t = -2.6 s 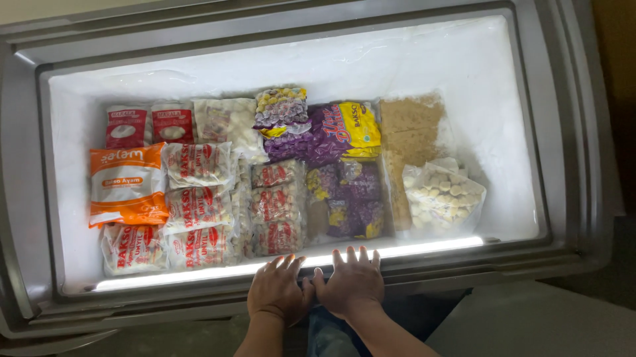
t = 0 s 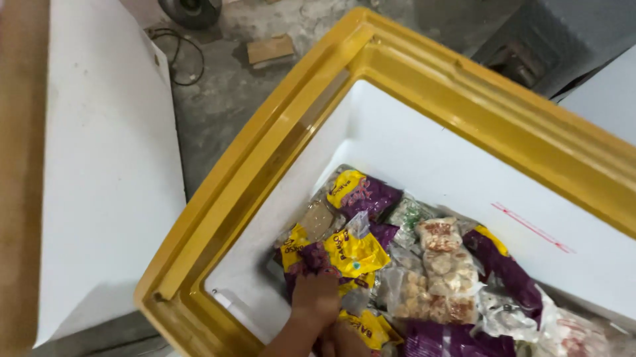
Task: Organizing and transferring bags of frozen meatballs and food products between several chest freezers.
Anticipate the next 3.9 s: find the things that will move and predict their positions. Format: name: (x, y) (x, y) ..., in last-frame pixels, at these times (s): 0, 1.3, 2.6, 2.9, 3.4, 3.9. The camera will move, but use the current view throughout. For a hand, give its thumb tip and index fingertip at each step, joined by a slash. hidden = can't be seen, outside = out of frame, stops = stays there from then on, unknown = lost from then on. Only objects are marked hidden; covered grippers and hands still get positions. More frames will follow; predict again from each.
clear meatball bag with red print: hidden (349, 258) (380, 252) (379, 265) (379, 267) (367, 299)
left hand: (332, 294)/(328, 291) (359, 313)/(347, 295) (377, 303)/(370, 285) (375, 307)/(369, 288) (372, 296)/(364, 282) (324, 293)/(314, 276)
right hand: outside/(333, 341) (356, 281)/(353, 274) (369, 275)/(370, 250) (377, 277)/(382, 262) (361, 264)/(368, 265) (397, 270)/(385, 284)

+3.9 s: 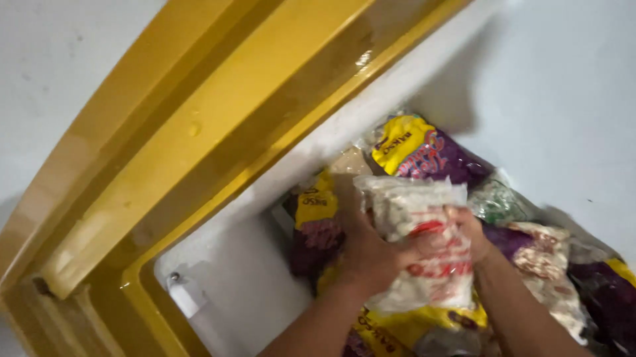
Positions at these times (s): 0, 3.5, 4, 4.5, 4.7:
clear meatball bag with red print: (422, 241) hidden hidden hidden (408, 350)
clear meatball bag with red print: hidden (441, 87) (452, 80) (443, 151) (436, 166)
clear meatball bag with red print: hidden hidden hidden (443, 200) (425, 214)
right hand: (451, 215)/(422, 222) (448, 114)/(461, 118) (462, 102)/(504, 78) (450, 159)/(478, 141) (451, 168)/(487, 158)

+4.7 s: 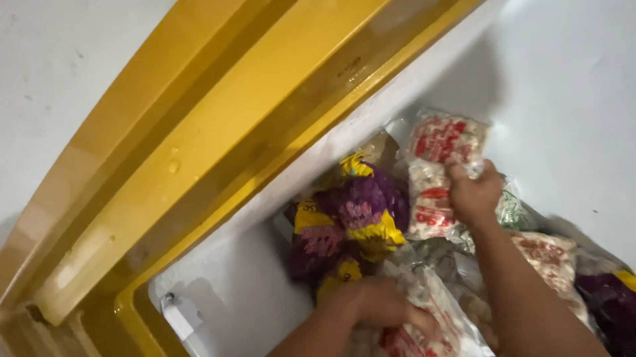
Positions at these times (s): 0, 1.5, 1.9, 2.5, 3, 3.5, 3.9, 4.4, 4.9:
clear meatball bag with red print: (427, 319) hidden hidden outside outside outside outside stops
clear meatball bag with red print: (444, 159) hidden hidden hidden outside outside stops
clear meatball bag with red print: (432, 203) hidden hidden hidden hidden outside stops

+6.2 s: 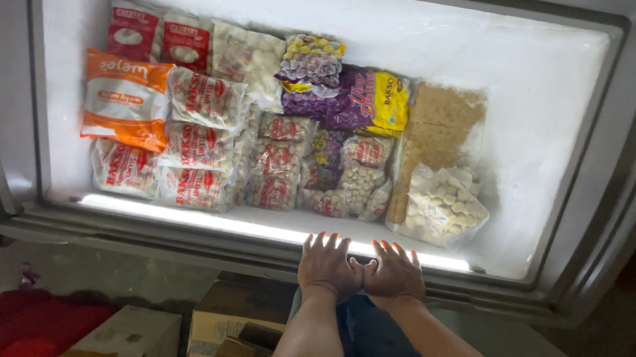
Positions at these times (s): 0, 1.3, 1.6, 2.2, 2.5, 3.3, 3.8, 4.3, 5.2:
clear meatball bag with red print: (325, 202) (325, 202) (325, 202) (325, 202) (325, 202) (333, 205) (326, 188) (327, 169) (328, 147)
left hand: (352, 263)/(343, 239) (359, 268)/(349, 244) (356, 268)/(347, 242) (355, 270)/(347, 242) (344, 242)/(336, 233) (334, 202)/(333, 191) (329, 192)/(333, 175) (307, 169)/(314, 165) (312, 147)/(321, 150)
right hand: (373, 264)/(378, 241) (376, 267)/(379, 242) (372, 267)/(375, 243) (366, 257)/(373, 241) (352, 237)/(362, 211) (336, 205)/(343, 191) (322, 197)/(332, 172) (331, 167)/(328, 156) (354, 156)/(337, 150)

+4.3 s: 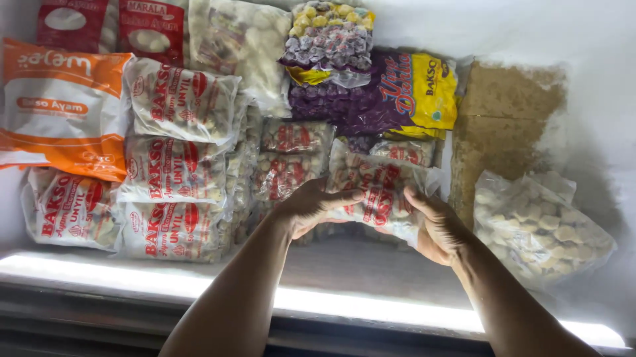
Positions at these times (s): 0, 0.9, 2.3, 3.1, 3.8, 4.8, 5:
clear meatball bag with red print: (383, 193) (383, 162) (296, 151) (294, 137) (284, 135) stops
clear meatball bag with red print: (341, 200) (341, 200) (341, 200) (341, 200) (345, 200) (364, 189) (368, 167)
left hand: (363, 198)/(359, 187) (365, 165)/(369, 166) (303, 155)/(308, 161) (322, 147)/(269, 122) (344, 185)/(343, 169) (352, 202)/(352, 171) (322, 174)/(278, 156)
right hand: (398, 194)/(384, 175) (433, 176)/(395, 166) (361, 218)/(380, 180) (357, 222)/(366, 183) (360, 223)/(368, 191) (369, 205)/(370, 193) (388, 179)/(381, 172)

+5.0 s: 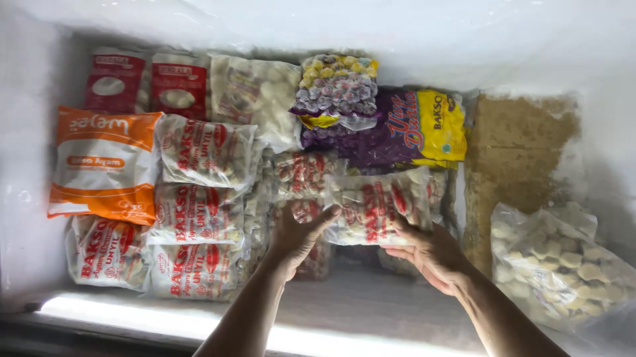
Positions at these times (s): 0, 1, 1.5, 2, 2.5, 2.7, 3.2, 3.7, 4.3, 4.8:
clear meatball bag with red print: (378, 208) (334, 249) (295, 259) (289, 267) (269, 254) stops
clear meatball bag with red print: (409, 229) (409, 229) (409, 229) (409, 229) (395, 245) (387, 241) (364, 222) (376, 213) (378, 197) (373, 184)
left hand: (334, 214)/(293, 196) (329, 236)/(323, 228) (281, 262)/(287, 248) (283, 261)/(286, 250) (326, 228)/(320, 212) (344, 229)/(343, 224) (359, 211)/(365, 208) (375, 220)/(377, 204) (374, 209)/(373, 208) (357, 194)/(368, 183)
right hand: (398, 219)/(393, 209) (367, 245)/(358, 245) (296, 258)/(313, 221) (300, 269)/(284, 259) (402, 245)/(417, 220) (402, 242)/(403, 227) (386, 241)/(387, 208) (392, 220)/(374, 205) (382, 230)/(370, 211) (403, 212)/(387, 196)

